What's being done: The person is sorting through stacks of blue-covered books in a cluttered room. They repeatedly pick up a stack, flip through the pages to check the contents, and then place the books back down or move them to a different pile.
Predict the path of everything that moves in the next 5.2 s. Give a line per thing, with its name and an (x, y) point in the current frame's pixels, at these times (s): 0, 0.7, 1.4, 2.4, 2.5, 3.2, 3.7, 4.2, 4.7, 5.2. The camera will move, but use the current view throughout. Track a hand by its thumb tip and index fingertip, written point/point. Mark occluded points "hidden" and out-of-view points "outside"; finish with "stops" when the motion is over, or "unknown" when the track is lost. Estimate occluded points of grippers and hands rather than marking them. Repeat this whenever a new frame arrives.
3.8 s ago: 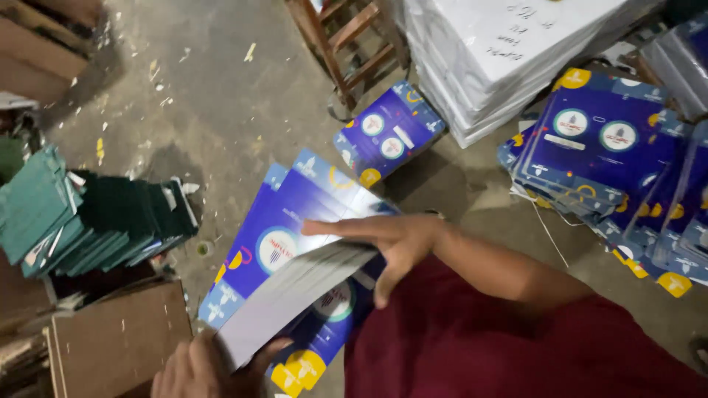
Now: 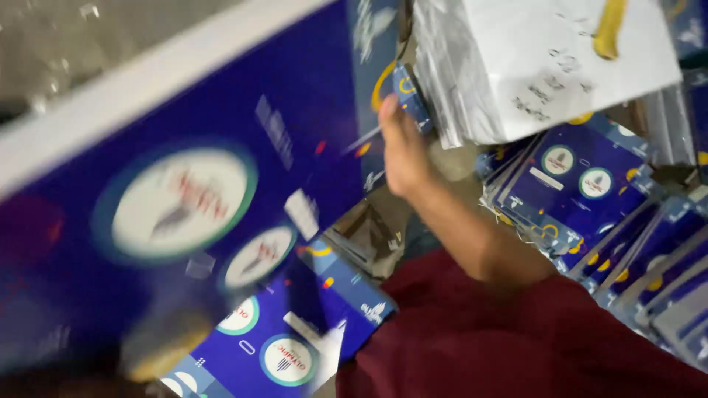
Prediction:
stack of blue Olympic covers: (210, 210) (323, 79) (328, 86) (345, 140) stops
stack of blue Olympic covers: (268, 335) (268, 335) (268, 335) (268, 335) (268, 335) (235, 242) (280, 238) (297, 226) (309, 214) (322, 254)
right hand: (394, 106)/(385, 116) (412, 112)/(413, 127) (397, 107)/(396, 113) (387, 181)/(392, 176) (387, 194)/(390, 188) (358, 154)/(351, 156) (333, 183)/(333, 173) (333, 173)/(350, 158) (353, 155)/(364, 164) (383, 197)/(383, 212)

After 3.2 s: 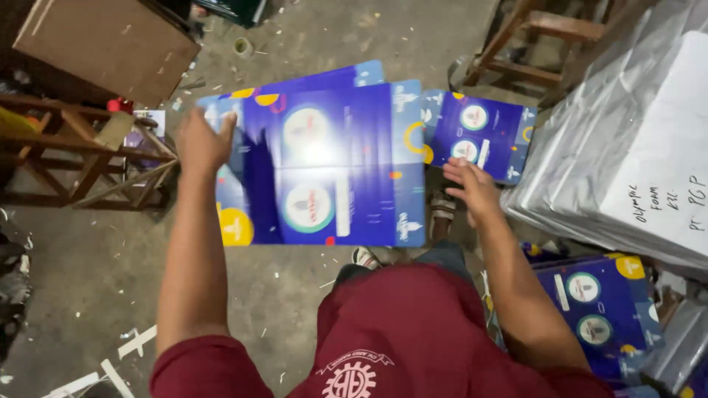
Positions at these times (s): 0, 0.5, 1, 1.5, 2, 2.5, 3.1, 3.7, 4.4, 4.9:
stack of blue Olympic covers: (312, 166) (341, 190) (365, 191) (385, 188) (368, 229) (336, 195) (317, 144) (339, 133) (328, 140) (314, 129)
left hand: (238, 117)/(208, 111) (252, 192)/(273, 207) (292, 184)/(294, 192) (301, 177)/(307, 184) (276, 189)/(285, 196) (239, 160)/(242, 167) (170, 183)/(157, 116) (199, 155)/(193, 119) (204, 172)/(149, 111) (196, 147)/(129, 109)
right hand: (465, 165)/(454, 163) (422, 175)/(426, 166) (429, 166)/(451, 164) (462, 163)/(460, 177) (460, 219)/(445, 231) (437, 181)/(434, 188) (426, 159)/(457, 91) (440, 148)/(463, 97) (409, 164)/(473, 89) (401, 155)/(432, 95)

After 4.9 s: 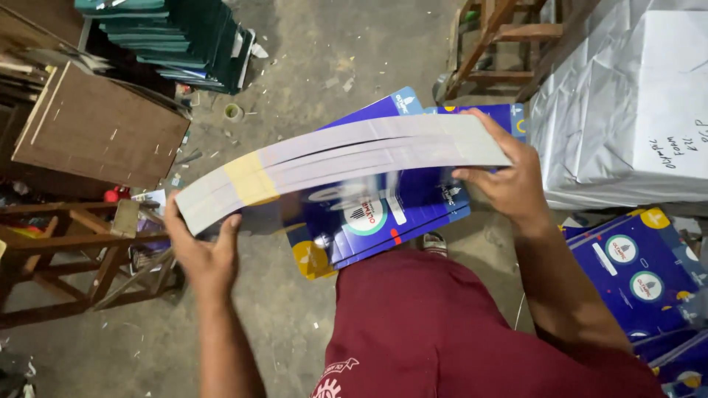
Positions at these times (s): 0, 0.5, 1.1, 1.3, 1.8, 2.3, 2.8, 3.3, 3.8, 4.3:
stack of blue Olympic covers: (345, 168) (335, 157) (330, 163) (328, 159) (337, 181) (342, 181) (349, 188) (349, 186) (341, 186) (351, 187)
left hand: (237, 213)/(167, 191) (323, 194)/(270, 147) (333, 191)/(274, 151) (339, 193)/(280, 147) (389, 197)/(331, 156) (386, 203)/(327, 156) (382, 214)/(324, 164) stops
right hand: (451, 175)/(472, 111) (444, 165)/(470, 71) (418, 129)/(418, 106) (421, 125)/(418, 106) (526, 90)/(493, 70) (536, 215)/(497, 158) (513, 231)/(511, 166) (509, 243)/(511, 177) (504, 240)/(508, 187) (489, 234)/(504, 174)

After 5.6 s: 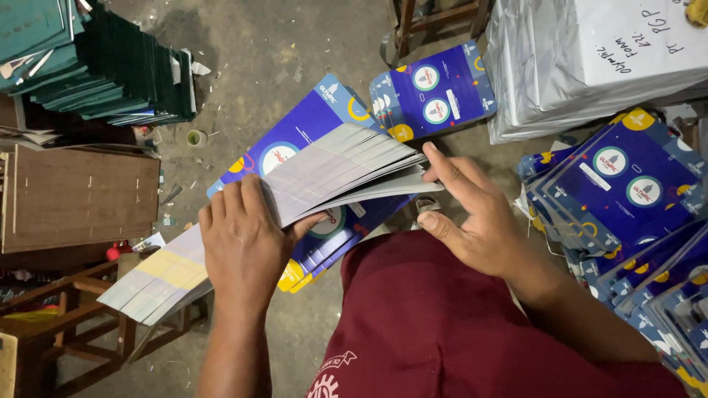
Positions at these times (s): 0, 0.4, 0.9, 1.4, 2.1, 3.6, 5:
right hand: (418, 218)/(430, 146) (419, 225)/(431, 151) (415, 212)/(428, 138) (412, 229)/(429, 149) (410, 223)/(425, 142) (405, 234)/(424, 148) (402, 219)/(413, 135)

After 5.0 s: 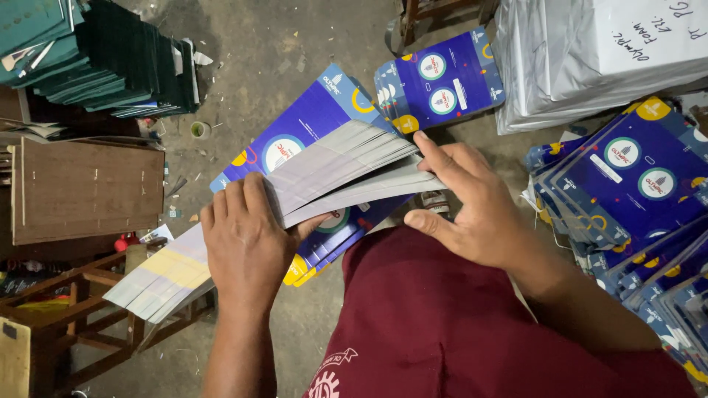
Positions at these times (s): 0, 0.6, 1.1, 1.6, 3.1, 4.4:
right hand: (408, 220)/(420, 134) (406, 233)/(423, 147) (402, 226)/(419, 135) (401, 241)/(421, 149) (405, 238)/(418, 157) (401, 243)/(415, 151)

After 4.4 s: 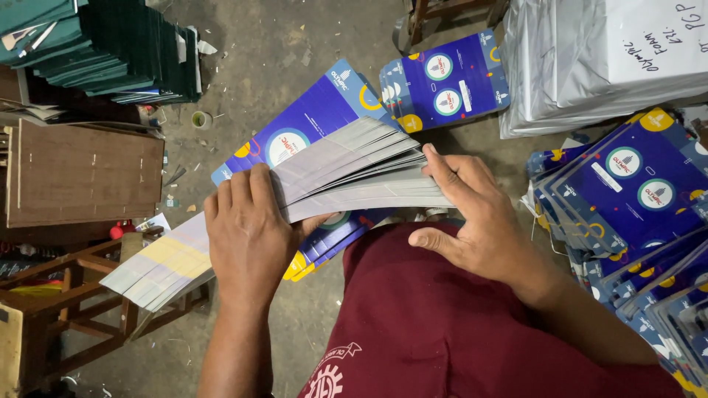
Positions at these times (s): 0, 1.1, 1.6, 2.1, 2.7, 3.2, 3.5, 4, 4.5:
right hand: (409, 241)/(428, 148) (407, 242)/(429, 144) (406, 246)/(429, 148) (410, 238)/(429, 156) (407, 237)/(429, 141) (407, 241)/(428, 150) (416, 219)/(428, 139) (403, 240)/(427, 145) (403, 244)/(426, 147)

